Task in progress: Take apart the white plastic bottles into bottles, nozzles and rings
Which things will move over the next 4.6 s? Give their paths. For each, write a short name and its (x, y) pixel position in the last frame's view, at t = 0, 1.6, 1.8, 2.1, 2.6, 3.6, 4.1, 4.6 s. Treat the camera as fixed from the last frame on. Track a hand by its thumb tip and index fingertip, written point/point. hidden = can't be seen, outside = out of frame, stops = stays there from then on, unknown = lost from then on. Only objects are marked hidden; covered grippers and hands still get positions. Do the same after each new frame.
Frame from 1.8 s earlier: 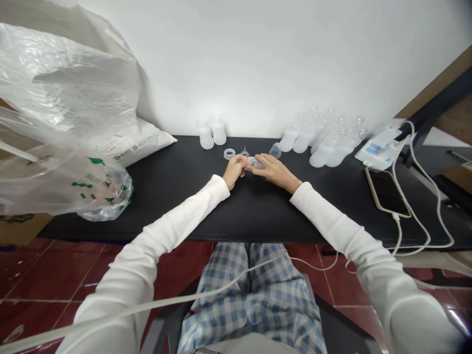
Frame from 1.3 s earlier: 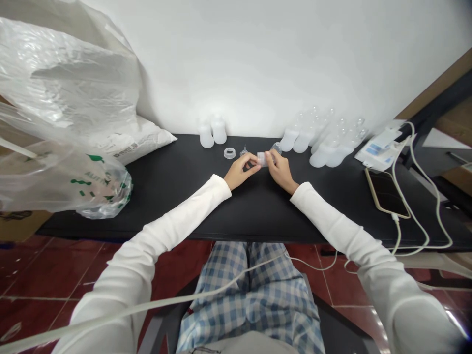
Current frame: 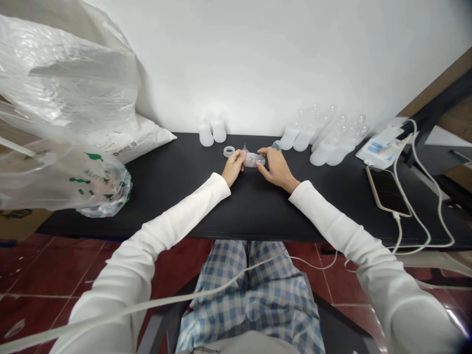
clear plastic cap: (259, 159) (258, 163) (256, 161) (259, 156) (286, 141) (279, 144) stops
white plastic screw ring: (249, 159) (248, 162) (244, 160) (240, 157) (240, 155) (245, 155) (250, 160) (252, 161)
left hand: (248, 148)/(244, 160) (249, 150)/(245, 159) (241, 145)/(244, 159) (236, 142)/(240, 158) (236, 146)/(245, 158) (243, 147)/(247, 156) (256, 166)/(255, 154) (255, 166)/(258, 156)
right hand: (254, 164)/(255, 155) (250, 167)/(253, 160) (253, 167)/(250, 161) (260, 162)/(251, 158) (278, 144)/(291, 128) (277, 146)/(274, 135) (256, 162)/(257, 157) (257, 161)/(257, 163)

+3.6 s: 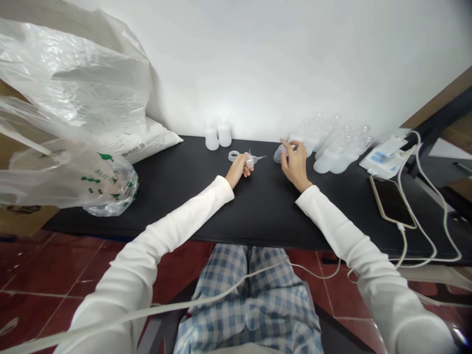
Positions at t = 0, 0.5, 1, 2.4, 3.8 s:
white plastic screw ring: (249, 160) (255, 165) (256, 166) (247, 175) (236, 159)
clear pointed nozzle: (256, 159) (259, 164) (260, 165) (260, 165) (266, 162)
left hand: (248, 152)/(252, 161) (260, 171)/(259, 159) (260, 171)/(263, 162) (251, 166)/(255, 172) (237, 160)/(236, 154)
right hand: (282, 152)/(278, 142) (261, 167)/(261, 163) (262, 166)/(261, 169) (265, 170)/(257, 168) (294, 147)/(294, 129)

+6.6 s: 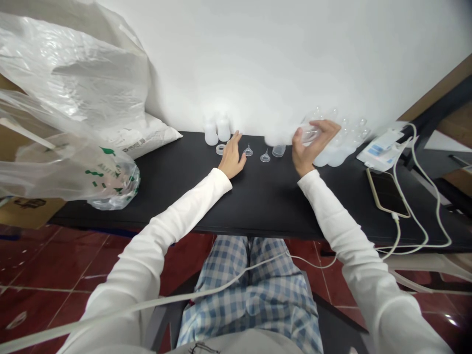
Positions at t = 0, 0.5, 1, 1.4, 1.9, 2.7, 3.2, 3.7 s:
white plastic bottle: (279, 137) (250, 154) (243, 157) (245, 156) (247, 154) (241, 154) stops
clear plastic cap: (309, 133) (273, 154) (267, 157) (267, 156) (271, 154) (265, 157) (265, 164) (266, 161)
white plastic screw ring: (296, 135) (268, 154) (258, 157) (260, 155) (264, 154) (255, 156) (257, 163) (258, 161)
left hand: (246, 154)/(243, 133) (254, 158)/(247, 146) (239, 139)/(240, 152) (241, 141)/(242, 152) (240, 141)/(240, 149) (231, 136)/(234, 148) (236, 144)/(238, 151) (236, 147)/(237, 147)
right hand: (299, 130)/(307, 123) (280, 139)/(277, 152) (258, 163)/(260, 153) (268, 162)/(260, 163) (268, 155)/(266, 150) (264, 161)/(257, 161) (261, 166)/(255, 159) (258, 162)/(259, 159)

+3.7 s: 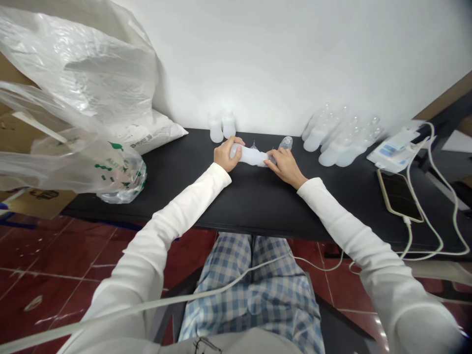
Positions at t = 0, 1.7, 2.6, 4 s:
white plastic bottle: (247, 154) (221, 122) (243, 144) (250, 152)
clear plastic cap: (271, 159) (270, 159) (296, 139) (294, 141)
white plastic screw ring: (263, 159) (215, 103) (256, 146) (270, 152)
clear pointed nozzle: hidden (212, 95) (264, 147) hidden
left hand: (241, 144)/(242, 145) (227, 132)/(222, 123) (242, 151)/(239, 135) (254, 161)/(252, 142)
right hand: (263, 160)/(264, 157) (263, 163)/(267, 152) (287, 141)/(300, 127) (267, 159)/(266, 146)

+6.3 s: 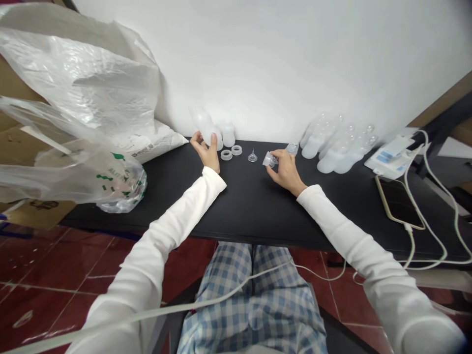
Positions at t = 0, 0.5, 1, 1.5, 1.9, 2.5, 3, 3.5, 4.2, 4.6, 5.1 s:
white plastic screw ring: (268, 159) (268, 159) (266, 158) (263, 159) (260, 163) (257, 166) (256, 167) (256, 168) (246, 157) (241, 159) (239, 158)
clear pointed nozzle: (273, 161) (273, 162) (271, 162) (269, 163) (265, 165) stops
right hand: (268, 165)/(267, 154) (268, 165)/(268, 154) (265, 165)/(265, 150) (263, 166)/(262, 150) (260, 172)/(259, 156) (260, 173)/(261, 168) (259, 171)/(259, 170) (260, 170)/(258, 170) (271, 167)/(260, 167) (266, 170)/(260, 168) (264, 167)/(261, 164)

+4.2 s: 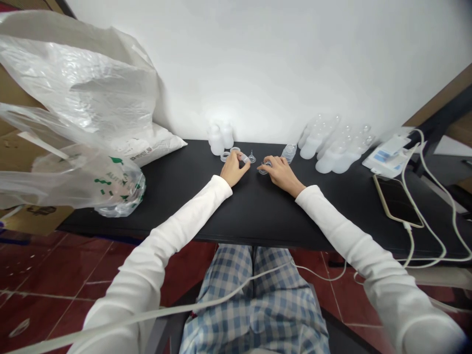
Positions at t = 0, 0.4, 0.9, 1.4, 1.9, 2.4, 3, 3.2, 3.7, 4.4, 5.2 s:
clear pointed nozzle: (265, 162) (265, 162) (265, 162) (265, 162) (265, 162) (265, 162) (265, 162) (265, 162) (265, 162) (273, 157) (272, 154)
clear pointed nozzle: (262, 170) (262, 171) (262, 169) (262, 168) (262, 169) (265, 165) (267, 167) (267, 167) (267, 166) (268, 161) hidden
clear pointed nozzle: (251, 157) (251, 157) (251, 157) (251, 157) (251, 157) (251, 157) (256, 158) (256, 158) (261, 160) (264, 156) (264, 154)
white plastic bottle with cap: (330, 156) (330, 156) (330, 156) (330, 156) (330, 156) (330, 156) (330, 156) (330, 156) (328, 157) (326, 157) (281, 162)
left hand: (249, 162)/(242, 158) (241, 164)/(234, 160) (238, 165)/(234, 157) (234, 163)/(234, 158) (236, 163)/(235, 158) (245, 167)/(248, 160) (245, 170)/(258, 160) (248, 169)/(258, 160) (268, 170)/(259, 154) (271, 162)/(265, 151) (273, 174)/(266, 154)
right hand: (270, 168)/(258, 168) (265, 171)/(259, 169) (263, 168)/(260, 166) (264, 167)/(261, 165) (263, 168)/(261, 166) (268, 165)/(265, 163) (308, 143)/(306, 136) (329, 137)/(331, 130) (334, 135)/(340, 130) (332, 138)/(334, 134) (297, 150)/(298, 142)

